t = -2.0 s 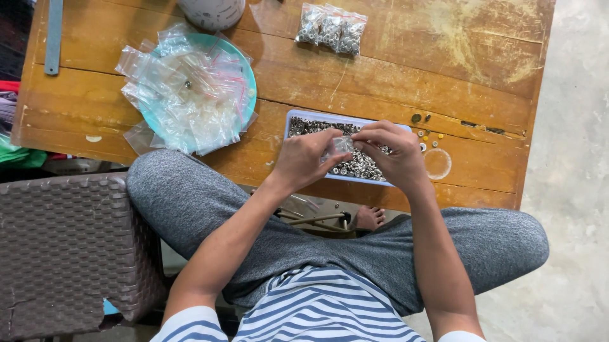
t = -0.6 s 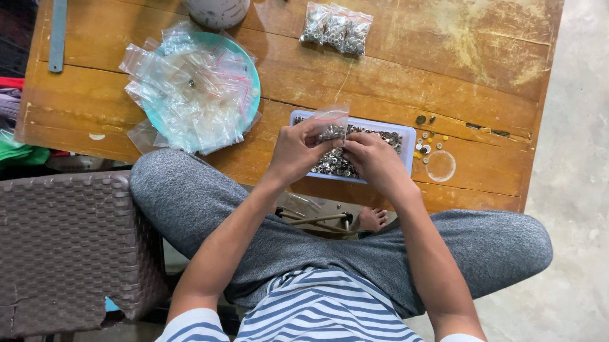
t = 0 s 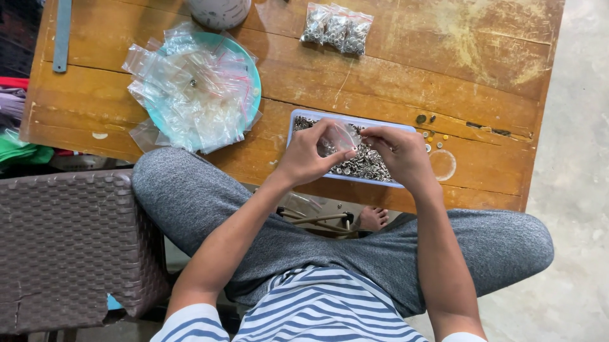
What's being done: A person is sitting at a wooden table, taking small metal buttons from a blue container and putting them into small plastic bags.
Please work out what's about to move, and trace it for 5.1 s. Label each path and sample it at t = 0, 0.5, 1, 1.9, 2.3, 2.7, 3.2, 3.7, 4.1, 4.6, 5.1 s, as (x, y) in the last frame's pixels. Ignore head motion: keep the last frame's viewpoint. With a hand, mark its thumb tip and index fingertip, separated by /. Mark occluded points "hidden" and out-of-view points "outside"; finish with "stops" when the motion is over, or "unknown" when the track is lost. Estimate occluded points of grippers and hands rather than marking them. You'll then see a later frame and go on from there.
small clear zip bag with metal buttons: (336, 141) (344, 147) (332, 126) (334, 133) (334, 139) (338, 142) (336, 149) (337, 149) (340, 151) stops
left hand: (356, 156)/(342, 133) (353, 160)/(346, 140) (348, 144)/(339, 119) (350, 151)/(342, 138) (354, 150)/(351, 140) (350, 154)/(350, 146) (354, 151)/(349, 151) (354, 166)/(342, 143) stops
right hand: (368, 141)/(362, 132) (365, 135)/(356, 129) (353, 157)/(349, 146) (362, 151)/(361, 144) (365, 151)/(360, 144) (367, 150)/(362, 144) (362, 158)/(359, 151) (362, 157)/(358, 152) (364, 162)/(360, 156) (367, 144)/(364, 136) (361, 144)/(362, 136)

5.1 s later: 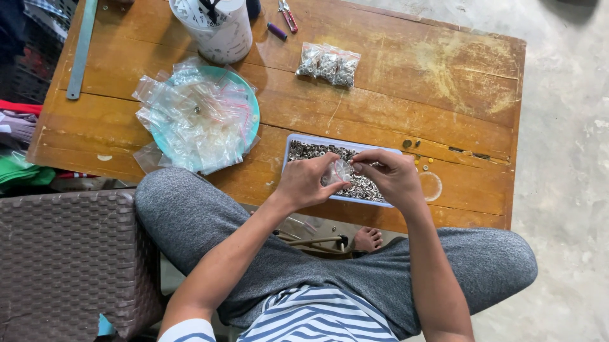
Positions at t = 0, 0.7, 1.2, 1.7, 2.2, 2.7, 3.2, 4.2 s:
small clear zip bag with metal buttons: (338, 173) (336, 173) (336, 173) (337, 173) (336, 172) (337, 174) (343, 169) (332, 151)
left hand: (345, 186)/(339, 162) (348, 185)/(340, 164) (348, 184)/(340, 163) (348, 184)/(340, 163) (349, 184)/(340, 163) (349, 186)/(342, 164) (351, 188)/(348, 159) (340, 167)/(335, 151)
right hand: (353, 164)/(354, 157) (349, 168)/(348, 159) (349, 166)/(346, 158) (348, 169)/(347, 160) (361, 163)/(361, 151) (350, 167)/(353, 155) (359, 158)/(356, 152) (348, 178)/(347, 173)

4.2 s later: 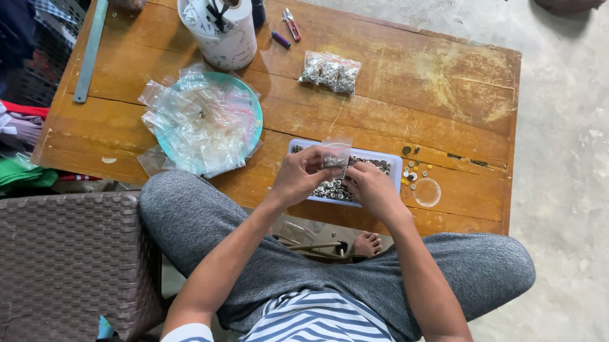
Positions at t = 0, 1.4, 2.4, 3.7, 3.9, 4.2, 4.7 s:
small clear zip bag with metal buttons: (334, 157) (336, 160) (330, 159) (341, 181) (342, 179) (340, 174) (330, 152)
left hand: (342, 173)/(337, 157) (338, 165)/(339, 161) (339, 163)/(336, 166) (352, 189)/(350, 177) (352, 186)/(349, 176) (349, 189)/(348, 169) (341, 170)/(336, 149)
right hand: (349, 184)/(347, 179) (350, 181)/(349, 173) (356, 176)/(351, 167) (353, 174)/(351, 168) (353, 173)/(350, 169) (353, 172)/(351, 169) (354, 177)/(353, 158)

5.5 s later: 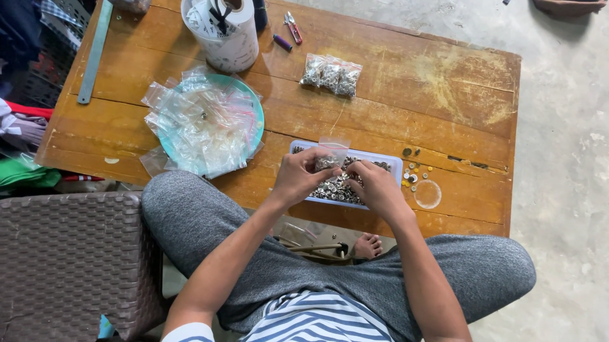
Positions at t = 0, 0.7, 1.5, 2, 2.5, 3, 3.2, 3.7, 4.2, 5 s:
small clear zip bag with metal buttons: (330, 157) (331, 166) (341, 181) (335, 172) (344, 174) (346, 175) (346, 173) (341, 172) stops
left hand: (342, 171)/(336, 157) (350, 182)/(338, 161) (354, 192)/(347, 176) (352, 177)/(345, 169) (356, 180)/(349, 170) (354, 183)/(345, 170) (353, 182)/(343, 170) (347, 180)/(339, 165) (348, 182)/(342, 169) (356, 181)/(346, 164)
right hand: (349, 183)/(348, 174) (353, 176)/(353, 172) (353, 176)/(351, 171) (358, 173)/(357, 160) (348, 184)/(344, 181) (362, 176)/(358, 173) (360, 174)/(358, 169) (359, 170)/(353, 166) (352, 168)/(348, 160) (365, 163)/(363, 155)

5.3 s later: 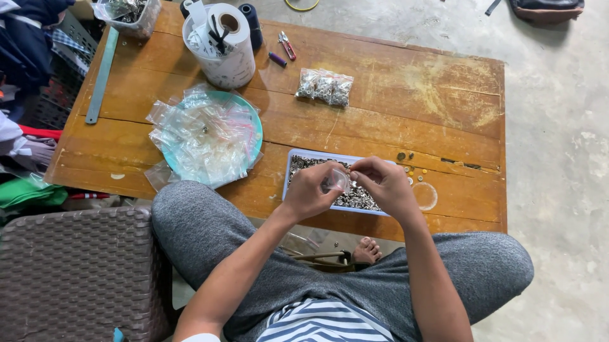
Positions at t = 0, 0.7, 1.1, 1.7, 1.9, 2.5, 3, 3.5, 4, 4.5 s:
left hand: (347, 187)/(346, 173) (345, 184)/(346, 176) (346, 186)/(346, 177) (342, 186)/(345, 178) (343, 184)/(348, 175) (337, 179)/(340, 172) (340, 184)/(344, 178) (348, 188)/(346, 173) (350, 195)/(339, 181) (350, 197)/(341, 181)
right hand: (352, 175)/(351, 168) (350, 179)/(348, 172) (348, 179)/(348, 173) (346, 182)/(348, 176) (349, 178)/(349, 174) (359, 173)/(358, 171) (351, 177)/(347, 170) (348, 180)/(347, 167) (350, 184)/(349, 172) (343, 189)/(342, 178)

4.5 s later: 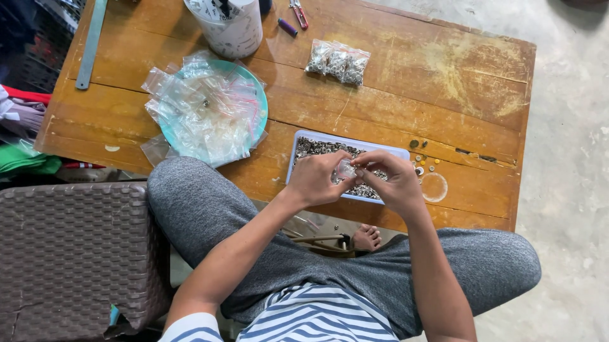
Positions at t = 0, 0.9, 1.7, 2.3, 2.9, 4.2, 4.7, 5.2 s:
small clear zip bag with metal buttons: (344, 171) (349, 166) (346, 154) (346, 161) (346, 154) (347, 166) (321, 146) (337, 150)
left hand: (362, 181)/(352, 164) (349, 184)/(357, 159) (359, 172)/(355, 153) (356, 180)/(353, 159) (353, 171)/(355, 150) (360, 174)/(355, 155) (347, 147)/(327, 133) (347, 163)/(342, 143)
right hand: (356, 173)/(356, 161) (362, 166)/(360, 162) (371, 165)/(371, 152) (353, 173)/(357, 176) (364, 167)/(359, 161) (372, 162)/(361, 159) (354, 166)/(352, 152) (357, 167)/(351, 163)

